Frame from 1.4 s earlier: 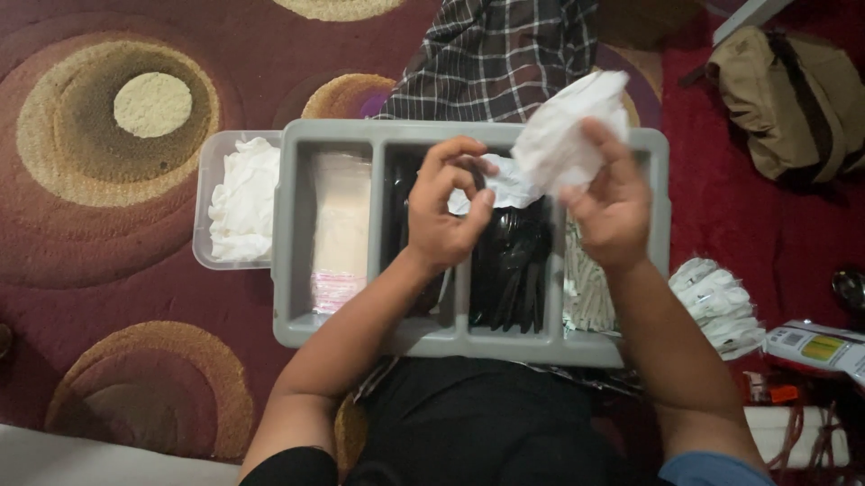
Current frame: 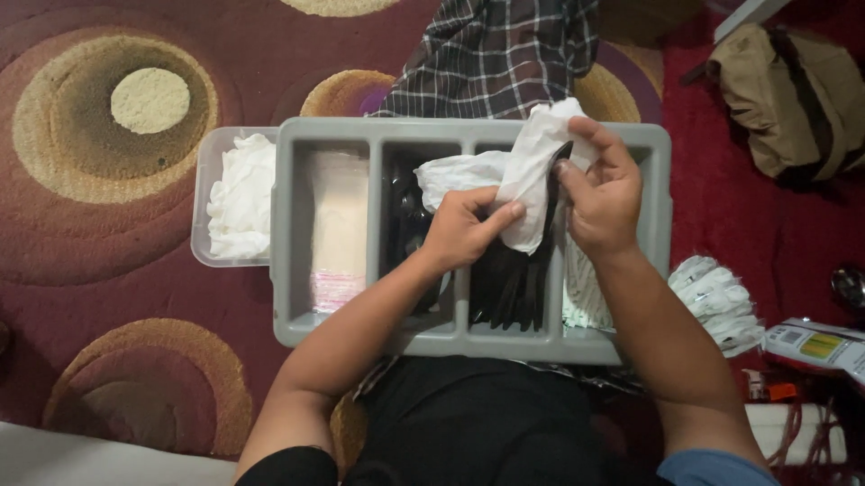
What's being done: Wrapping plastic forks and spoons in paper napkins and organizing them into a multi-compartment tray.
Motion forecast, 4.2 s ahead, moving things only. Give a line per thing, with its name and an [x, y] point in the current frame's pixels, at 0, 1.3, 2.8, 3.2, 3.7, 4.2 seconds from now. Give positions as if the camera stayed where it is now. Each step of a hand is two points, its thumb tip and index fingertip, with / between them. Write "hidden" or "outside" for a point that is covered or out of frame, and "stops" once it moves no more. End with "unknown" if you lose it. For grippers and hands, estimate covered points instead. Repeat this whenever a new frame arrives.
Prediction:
white paper napkin: [538, 169] [535, 148] [556, 161] [567, 150] [569, 158] [539, 172]
black plastic fork and spoon: [556, 182] [532, 189] [557, 165] [560, 164] [563, 168] [533, 194]
left hand: [516, 211]/[518, 214] [536, 228]/[508, 191] [525, 221]/[525, 216] [524, 219]/[525, 213] [524, 221]/[522, 220] [520, 211]/[519, 214]
right hand: [557, 167]/[574, 123] [536, 176]/[556, 134] [562, 153]/[607, 110] [601, 146]/[635, 100] [609, 173]/[620, 128] [560, 185]/[573, 149]

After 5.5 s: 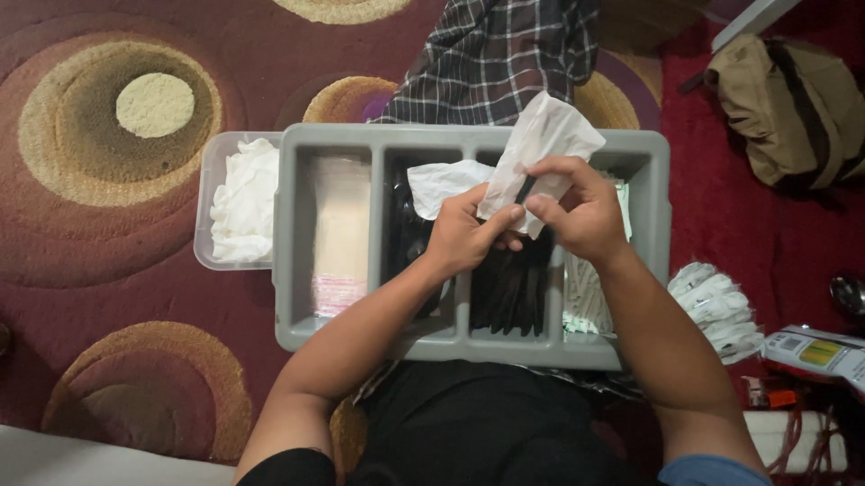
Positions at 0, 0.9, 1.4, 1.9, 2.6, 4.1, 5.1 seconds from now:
white paper napkin: [539, 157] [502, 199] [506, 195] [510, 196] [504, 200] [498, 198] [528, 163]
black plastic fork and spoon: [526, 189] [498, 241] [504, 239] [502, 240] [500, 244] hidden [525, 192]
left hand: [519, 208]/[517, 213] [479, 172]/[475, 153] [473, 170]/[472, 163] [492, 184]/[485, 170] [499, 189]/[482, 161] [517, 208]/[498, 175] [509, 203]/[505, 181]
right hand: [526, 204]/[532, 171] [498, 243]/[496, 225] [504, 237]/[504, 217] [503, 239]/[501, 219] [502, 242]/[499, 227] [500, 235]/[498, 179] [529, 202]/[540, 146]

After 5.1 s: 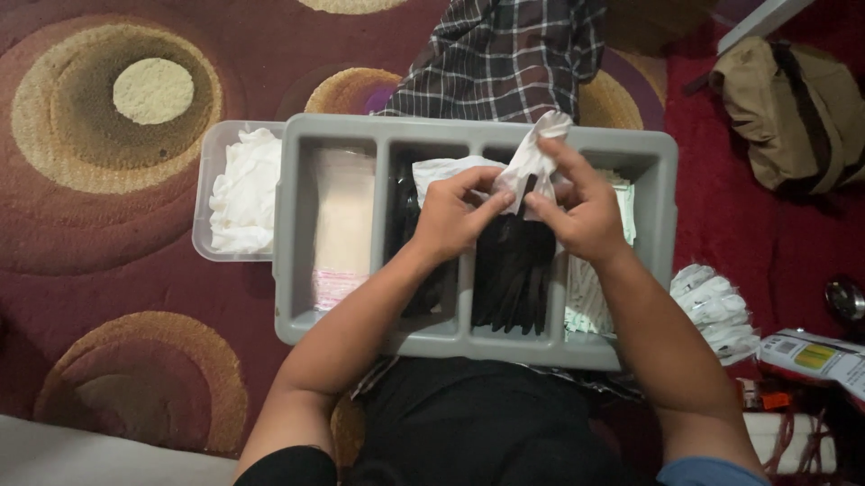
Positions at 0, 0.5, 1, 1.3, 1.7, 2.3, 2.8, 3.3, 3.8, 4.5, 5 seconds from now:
white paper napkin: [532, 159] [550, 152] [549, 154] [546, 154] [553, 150] [552, 155] [549, 159] [561, 155] [559, 154] [558, 146] [566, 146]
black plastic fork and spoon: [528, 189] [540, 169] [537, 171] [535, 172] [544, 167] [540, 172] [540, 176] hidden hidden hidden hidden
left hand: [513, 199]/[509, 177] [514, 204]/[518, 196] [517, 210]/[511, 189] [516, 214]/[511, 197] [514, 198]/[513, 199] [513, 203]/[508, 221] [515, 214]/[506, 230] [521, 211]/[515, 210] [519, 214]/[514, 215] [552, 204]/[547, 200] [540, 199]/[539, 201]
right hand: [533, 199]/[545, 142] [535, 182]/[562, 127] [529, 186]/[557, 131] [529, 189]/[559, 132] [534, 184]/[568, 129] [531, 191]/[560, 133] [524, 194]/[555, 137] [539, 187]/[576, 126] [530, 187]/[568, 124] [534, 175]/[566, 123] [542, 170]/[578, 119]

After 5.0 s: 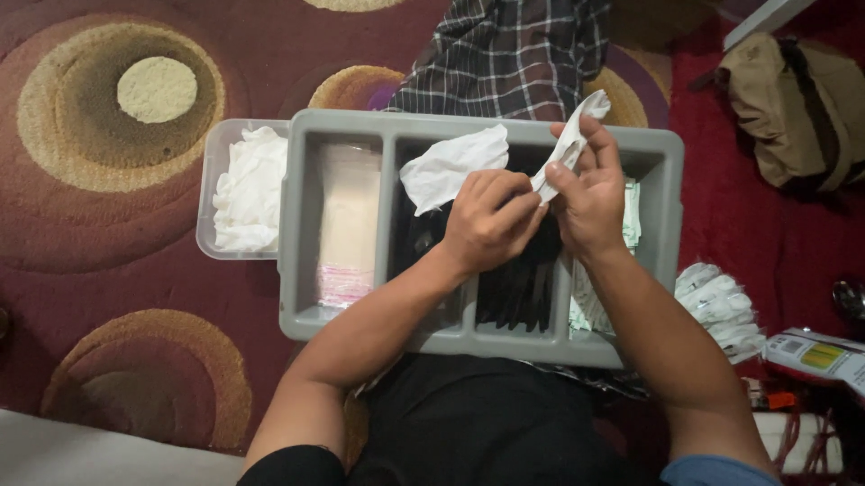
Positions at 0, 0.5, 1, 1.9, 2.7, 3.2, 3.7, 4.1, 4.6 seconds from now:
white paper napkin: [568, 146] [569, 139] [569, 140] [567, 160] [588, 143] [675, 106] [714, 101] [737, 95] [735, 96]
black plastic fork and spoon: hidden hidden [567, 149] [559, 176] [573, 165] [660, 121] [705, 109] [727, 104] [726, 107]
left hand: [542, 199]/[541, 200] [527, 189]/[526, 194] [511, 183]/[514, 194] [511, 202]/[511, 208] [524, 203]/[527, 200] [522, 202]/[525, 200] [604, 207]/[595, 209] [599, 213]/[593, 211] [617, 218]/[615, 215]
right hand: [544, 170]/[580, 119] [553, 162]/[585, 126] [547, 169]/[585, 128] [537, 202]/[591, 149] [553, 183]/[614, 130] [630, 147]/[713, 87] [717, 111]/[769, 77] [717, 117]/[784, 72] [723, 122]/[771, 80]

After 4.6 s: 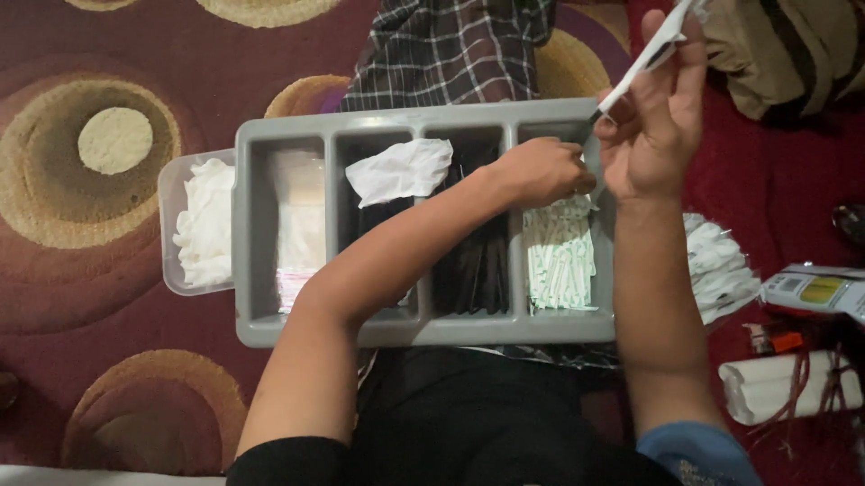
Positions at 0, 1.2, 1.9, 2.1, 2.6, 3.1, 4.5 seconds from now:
white paper napkin: [653, 51] [497, 111] [496, 113] [495, 113] [508, 110] [575, 91] [558, 112]
green-printed toothpick packet: hidden [485, 156] [486, 155] [487, 155] [494, 150] [548, 134] [544, 138]
left hand: [575, 192]/[572, 189] [475, 163]/[481, 146] [483, 160]/[464, 134] [485, 165]/[474, 142] [464, 150]/[454, 135] [295, 171]/[290, 167] [317, 200]/[294, 183]
right hand: [645, 81]/[686, 29] [493, 174]/[502, 94] [489, 172]/[504, 92] [482, 170]/[502, 94] [493, 166]/[519, 90] [558, 146]/[590, 69] [551, 146]/[561, 85]

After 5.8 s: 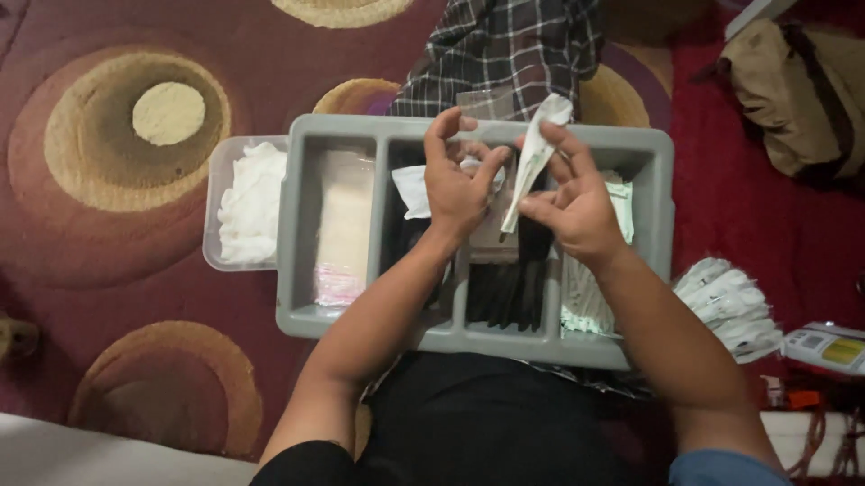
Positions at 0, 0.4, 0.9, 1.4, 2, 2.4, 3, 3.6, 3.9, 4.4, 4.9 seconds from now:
white paper napkin: [537, 149] [529, 146] [632, 107] [605, 118] [593, 126] [517, 176] [510, 184] [510, 187] [519, 182] [515, 172] [512, 169]
green-printed toothpick packet: [522, 192] [512, 184] [600, 135] [574, 153] [564, 161] [523, 220] [517, 221] [516, 225] [530, 215] [531, 207] [531, 200]
clear plastic sleeve: [492, 169] [485, 148] [557, 152] [523, 153] [483, 144] [448, 113] [443, 104] [467, 132] [471, 127] [468, 127] [473, 135]
left hand: [503, 148]/[455, 110] [503, 151]/[457, 113] [516, 185]/[492, 139] [523, 190]/[530, 191] [499, 170]/[493, 161] [463, 135]/[466, 131] [472, 136]/[472, 129] [488, 158]/[489, 150] [492, 162]/[493, 152] [494, 165]/[495, 153] [497, 170]/[494, 163]
right hand: [521, 206]/[552, 126] [509, 200]/[538, 126] [595, 153]/[661, 85] [570, 163]/[635, 100] [562, 171]/[621, 102] [527, 228]/[518, 159] [525, 232]/[509, 175] [528, 237]/[511, 182] [539, 230]/[542, 172] [539, 221]/[534, 170] [542, 212]/[546, 147]

